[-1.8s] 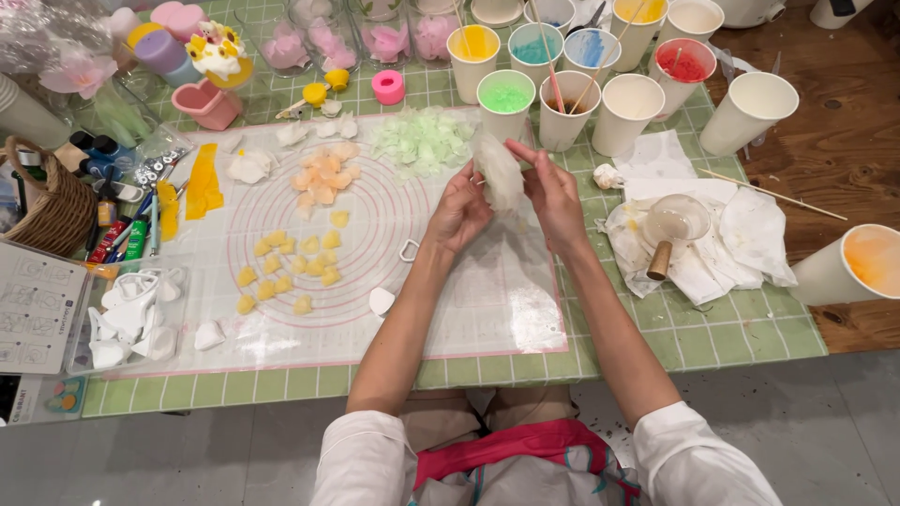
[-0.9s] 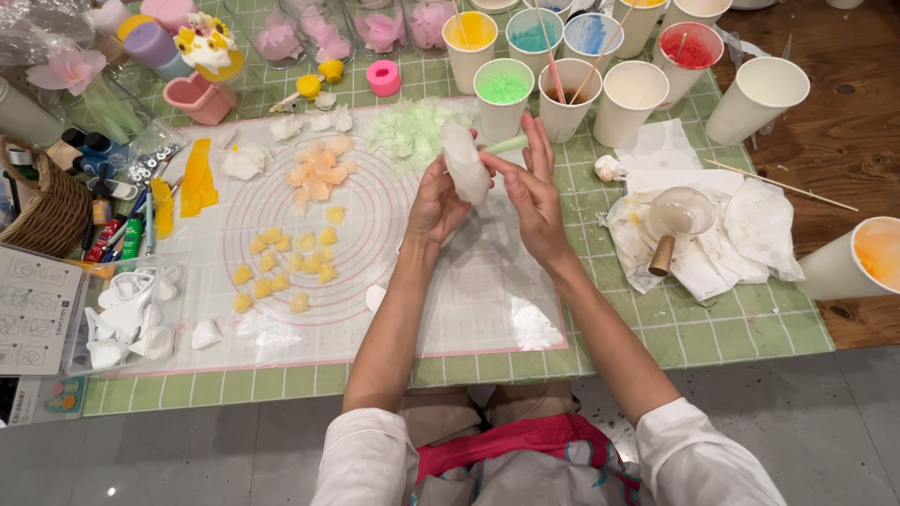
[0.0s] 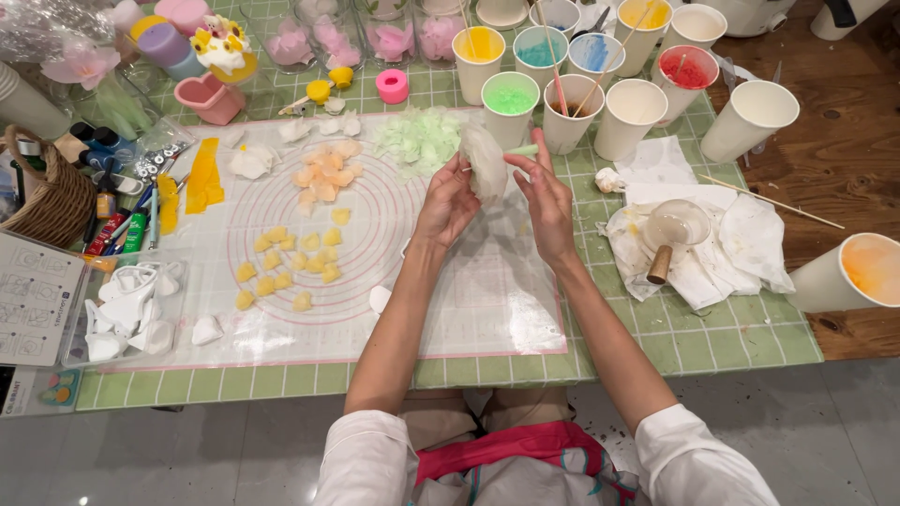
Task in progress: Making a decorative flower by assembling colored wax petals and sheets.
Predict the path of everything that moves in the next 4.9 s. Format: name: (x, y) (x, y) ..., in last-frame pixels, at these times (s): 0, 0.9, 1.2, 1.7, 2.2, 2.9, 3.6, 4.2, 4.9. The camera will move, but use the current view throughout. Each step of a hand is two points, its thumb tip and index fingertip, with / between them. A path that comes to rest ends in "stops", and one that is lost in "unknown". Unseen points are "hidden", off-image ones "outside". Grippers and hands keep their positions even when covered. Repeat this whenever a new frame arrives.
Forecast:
white and green wax flower: (484, 162) (488, 161) (489, 158) (529, 155) (538, 159) (545, 168) (529, 180) (539, 168) (550, 157)
left hand: (469, 168)/(477, 147) (468, 160)/(480, 142) (469, 157)/(476, 138) (524, 149)/(512, 133) (519, 139)/(509, 132) (511, 158)/(516, 142) (540, 134)/(526, 146) (529, 125)/(531, 138) (518, 134)/(521, 143)
right hand: (540, 169)/(507, 158) (547, 166)/(514, 155) (561, 155)/(540, 148) (601, 148)/(537, 131) (613, 149)/(542, 133) (617, 141)/(543, 135) (603, 140)/(521, 146) (610, 139)/(536, 137) (620, 144)/(555, 129)

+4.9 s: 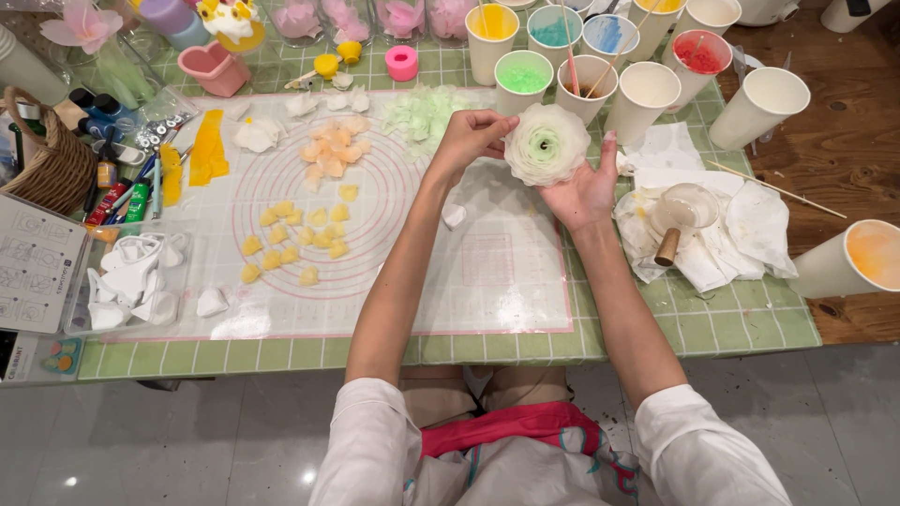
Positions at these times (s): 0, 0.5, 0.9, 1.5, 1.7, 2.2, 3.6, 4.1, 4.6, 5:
white and green wax flower: (546, 145) (558, 139) (560, 139) (589, 143) (595, 142) (571, 166) (552, 164) (555, 171) (543, 158) (547, 149)
left hand: (514, 119)/(516, 129) (513, 148)/(519, 153) (527, 159)/(534, 147) (532, 154)/(530, 146) (495, 134)/(499, 132) (476, 130)/(486, 124) (639, 138)/(628, 127) (637, 142)/(632, 133) (653, 126)/(655, 113) (646, 121)/(657, 119)
right hand: (617, 133)/(551, 116) (631, 140)/(570, 115) (640, 136)/(572, 110) (670, 135)/(591, 105) (679, 134)/(607, 105) (638, 119)/(556, 127) (632, 136)/(564, 122) (629, 135)/(545, 126) (635, 138)/(562, 158) (625, 131)/(549, 124)

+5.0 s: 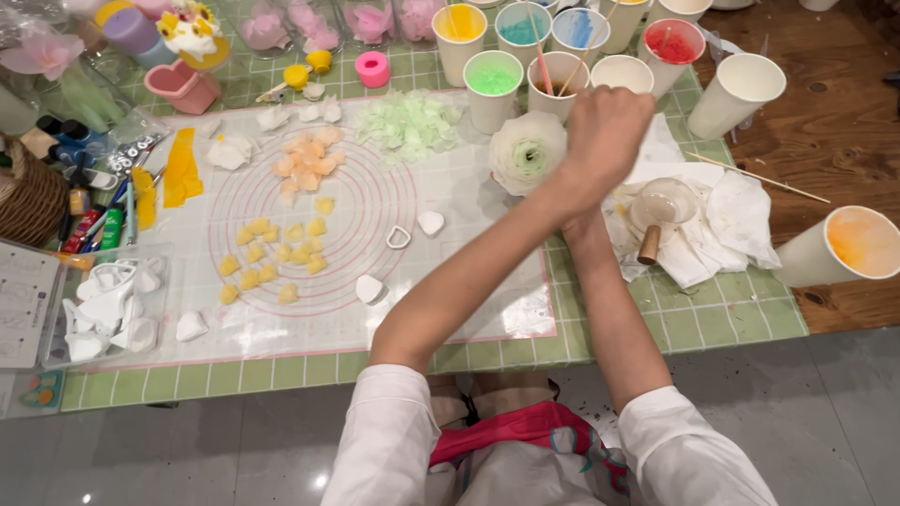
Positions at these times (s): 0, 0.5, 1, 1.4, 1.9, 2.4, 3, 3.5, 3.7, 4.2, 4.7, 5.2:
white and green wax flower: (529, 155) (524, 166) (521, 158) (536, 149) (533, 151) (532, 150) (505, 150) (517, 147) (513, 146) (516, 151) stops
white wax petal: hidden hidden hidden hidden (239, 149) (227, 143) hidden hidden hidden hidden (546, 57) (531, 102)
left hand: (624, 121)/(635, 118) (657, 181)/(657, 174) (621, 145)/(629, 118) (211, 126)/(208, 119) (237, 153)/(222, 156) (215, 140)/(211, 137) (637, 116)/(636, 108) (657, 173)/(666, 174) (655, 178)/(667, 177) (670, 182)/(671, 182) (545, 51)/(541, 44) (519, 96)/(520, 92)
right hand: (604, 133)/(529, 129) (603, 132)/(520, 129) (580, 127)/(520, 117) (583, 126)/(526, 109) (583, 128)/(524, 114) (586, 127)/(531, 112) (577, 141)/(542, 138) (576, 126)/(520, 118) (573, 125)/(515, 119) (556, 135)/(525, 122) (556, 133)/(529, 114) (554, 131)/(520, 118)

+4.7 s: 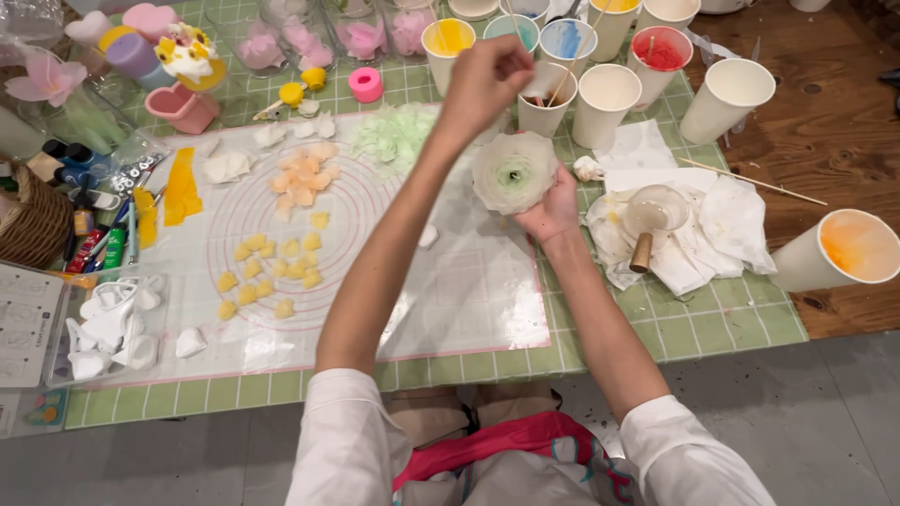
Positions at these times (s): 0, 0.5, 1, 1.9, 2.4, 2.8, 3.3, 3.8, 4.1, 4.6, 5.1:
white wax petal: (533, 80) (519, 124) (518, 134) (518, 137) (520, 136) (518, 137) (518, 138) hidden hidden hidden hidden
left hand: (531, 74)/(527, 67) (507, 118)/(508, 115) (504, 128)/(508, 122) (504, 130)/(508, 128) (507, 130)/(509, 127) (504, 132)/(509, 128) (504, 132)/(507, 127) (505, 123)/(509, 130) (502, 120)/(509, 127) (499, 115)/(504, 120) (508, 127)/(503, 130)
right hand: (547, 153)/(519, 134) (545, 151)/(510, 138) (544, 151)/(509, 138) (545, 151)/(508, 142) (550, 150)/(509, 141) (551, 150)/(508, 139) (552, 150)/(507, 141) (554, 149)/(509, 139) (561, 146)/(509, 138) (573, 143)/(507, 135) (573, 144)/(510, 137)

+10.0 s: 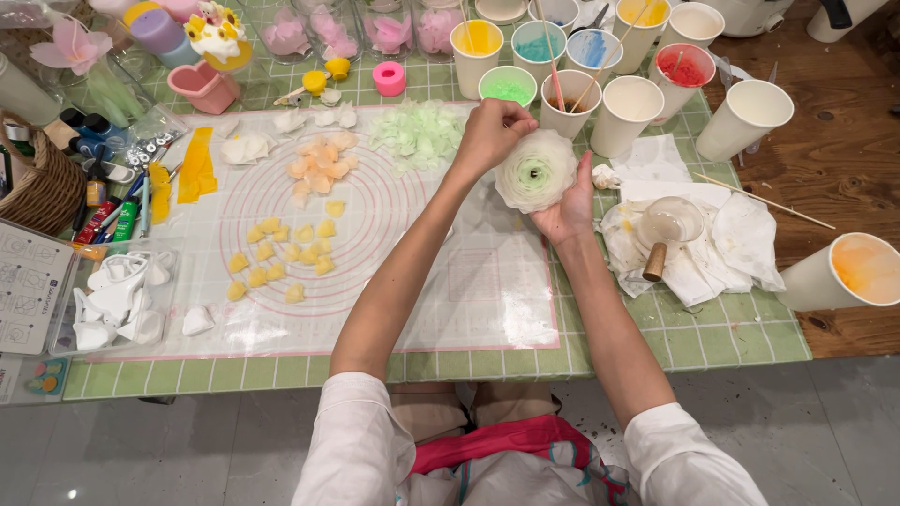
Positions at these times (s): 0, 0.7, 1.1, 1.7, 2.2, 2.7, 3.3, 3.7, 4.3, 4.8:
white and green wax flower: (536, 171) (548, 160) (547, 153) (549, 156) (551, 162) (548, 165) (509, 146) (535, 151) stops
white wax petal: hidden hidden hidden hidden (252, 146) (298, 115) hidden hidden hidden hidden
left hand: (533, 124)/(531, 121) (513, 128)/(511, 135) (512, 141)/(515, 132) (293, 111)/(298, 105) (254, 153)/(236, 142) (287, 109)/(277, 101) (642, 129)/(656, 111) (675, 188)/(683, 185) (678, 187)/(682, 188) (666, 107)/(665, 104)
right hand: (590, 151)/(539, 138) (611, 152)/(558, 128) (621, 152)/(549, 129) (621, 146)/(553, 127) (616, 144)/(551, 131) (615, 142)/(549, 133) (588, 147)/(538, 138) (601, 137)/(540, 125) (603, 138)/(541, 127) (593, 150)/(560, 139)

